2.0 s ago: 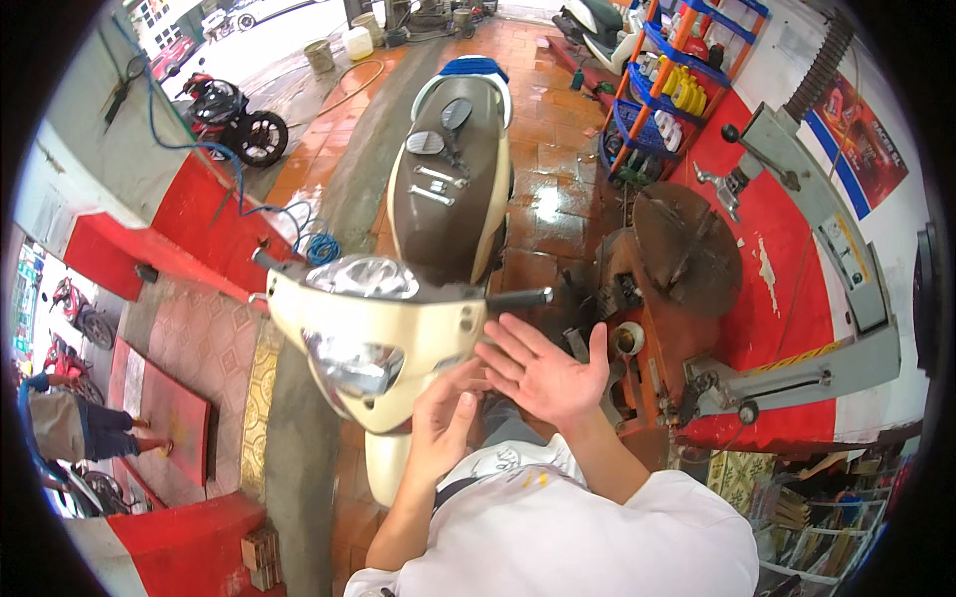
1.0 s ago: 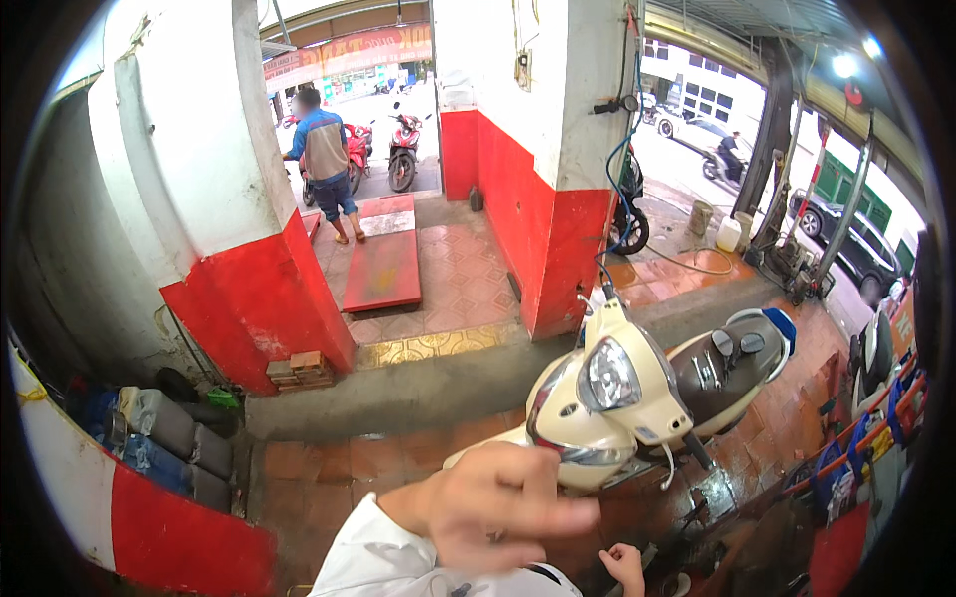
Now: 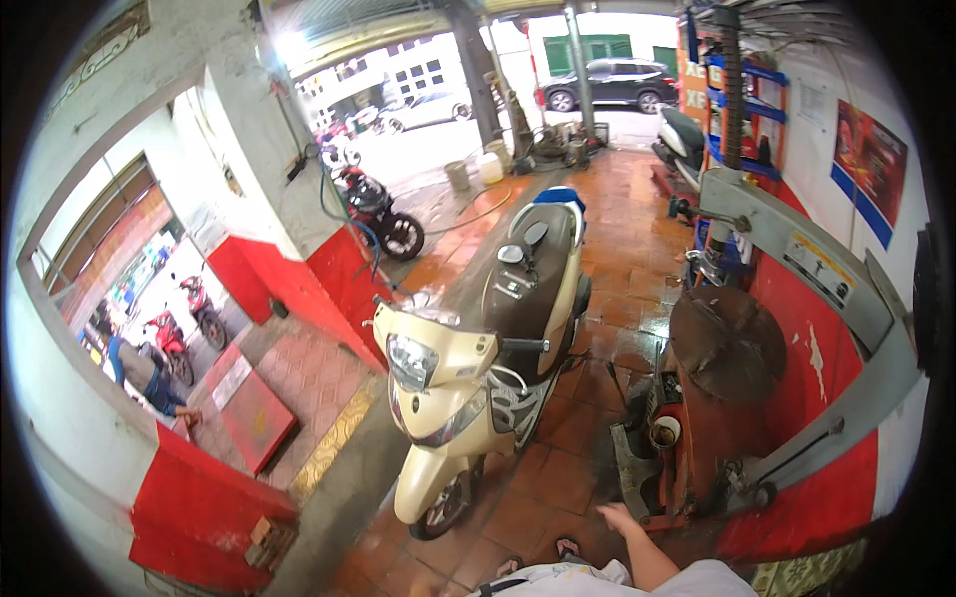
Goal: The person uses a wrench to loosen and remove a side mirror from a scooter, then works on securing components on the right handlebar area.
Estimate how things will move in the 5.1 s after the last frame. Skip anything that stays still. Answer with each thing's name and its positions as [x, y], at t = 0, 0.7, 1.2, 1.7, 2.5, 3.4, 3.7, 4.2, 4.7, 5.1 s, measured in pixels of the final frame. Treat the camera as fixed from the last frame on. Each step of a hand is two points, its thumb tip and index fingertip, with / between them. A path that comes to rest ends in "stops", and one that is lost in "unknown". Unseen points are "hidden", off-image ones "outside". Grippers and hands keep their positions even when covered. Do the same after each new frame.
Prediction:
left hand: [454, 537]/[450, 540] [468, 507]/[467, 506] outside unknown
right hand: [597, 508]/[599, 514] outside outside outside outside outside outside outside outside outside

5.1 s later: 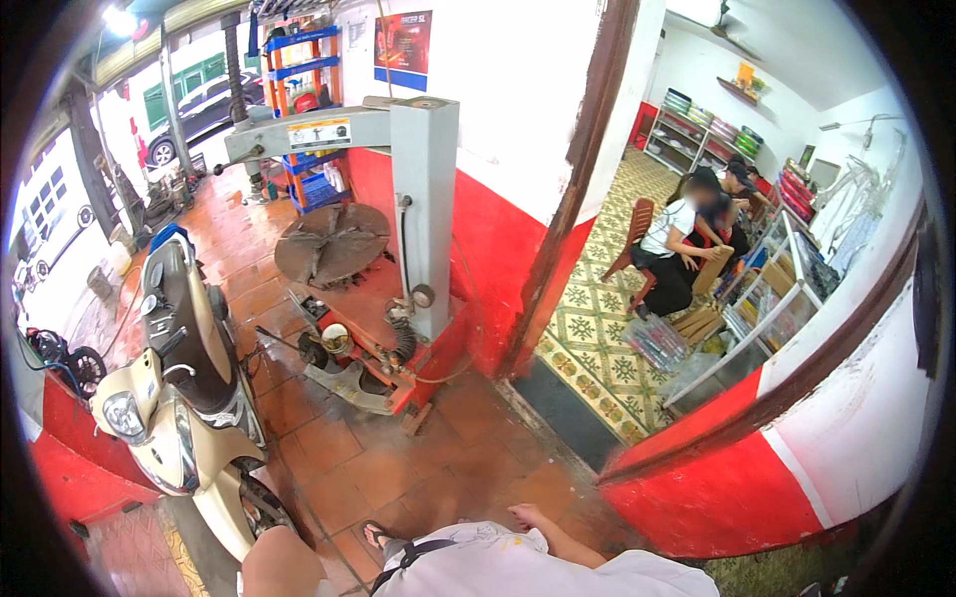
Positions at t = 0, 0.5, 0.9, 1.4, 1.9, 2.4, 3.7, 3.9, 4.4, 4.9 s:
left hand: [447, 559]/[450, 552] [419, 561]/[419, 556] [412, 539]/[411, 531] [303, 483]/[300, 475] [284, 429]/[281, 420] [271, 327]/[270, 317] [298, 226]/[298, 226] [296, 225]/[295, 227] [277, 255]/[279, 251] [209, 377]/[208, 360]
right hand: [507, 508]/[512, 514] [502, 519]/[507, 524] [499, 509]/[505, 515] [474, 497]/[482, 505] [437, 476]/[443, 483] [426, 456]/[432, 465] [428, 383]/[425, 392] [426, 389]/[426, 399] [410, 352]/[414, 359] [358, 378]/[365, 381]

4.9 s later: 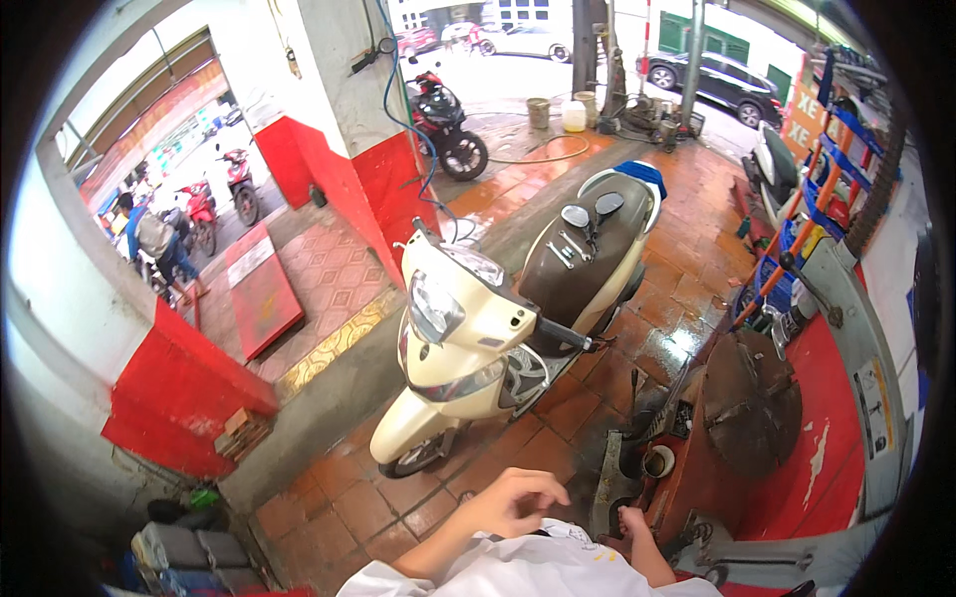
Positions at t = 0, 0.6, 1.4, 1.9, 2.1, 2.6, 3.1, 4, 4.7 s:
cream scooter with brown seat: [508, 321] [508, 321] [513, 310] [502, 340] [504, 352] [517, 336] [518, 325] [524, 334] [516, 347]
left hand: [542, 515]/[564, 505] [375, 483]/[380, 474] [353, 420]/[359, 416] [403, 233]/[395, 254] [420, 237]/[415, 254] [439, 248]/[421, 257] [428, 248]/[397, 262] [430, 253]/[423, 263] [420, 255]/[416, 260]
right hand: [617, 511]/[616, 518] [544, 366]/[567, 316] [542, 357]/[554, 324] [538, 370]/[549, 331] [536, 372]/[545, 334] [546, 359]/[553, 337] [550, 356]/[552, 355] [569, 367]/[549, 376] [562, 376]/[547, 384]

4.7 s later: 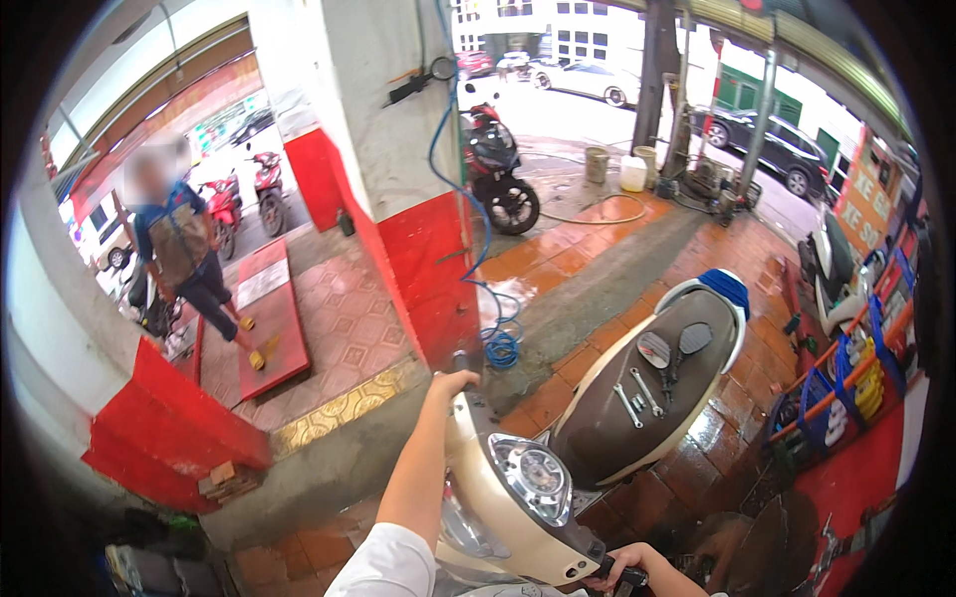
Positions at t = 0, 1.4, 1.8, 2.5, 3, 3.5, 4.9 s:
right hand: [611, 587]/[591, 586] [608, 579]/[590, 580] [614, 581]/[594, 582] [618, 579]/[595, 583] [618, 580]/[596, 585] [619, 579]/[600, 588] [631, 584]/[592, 592]

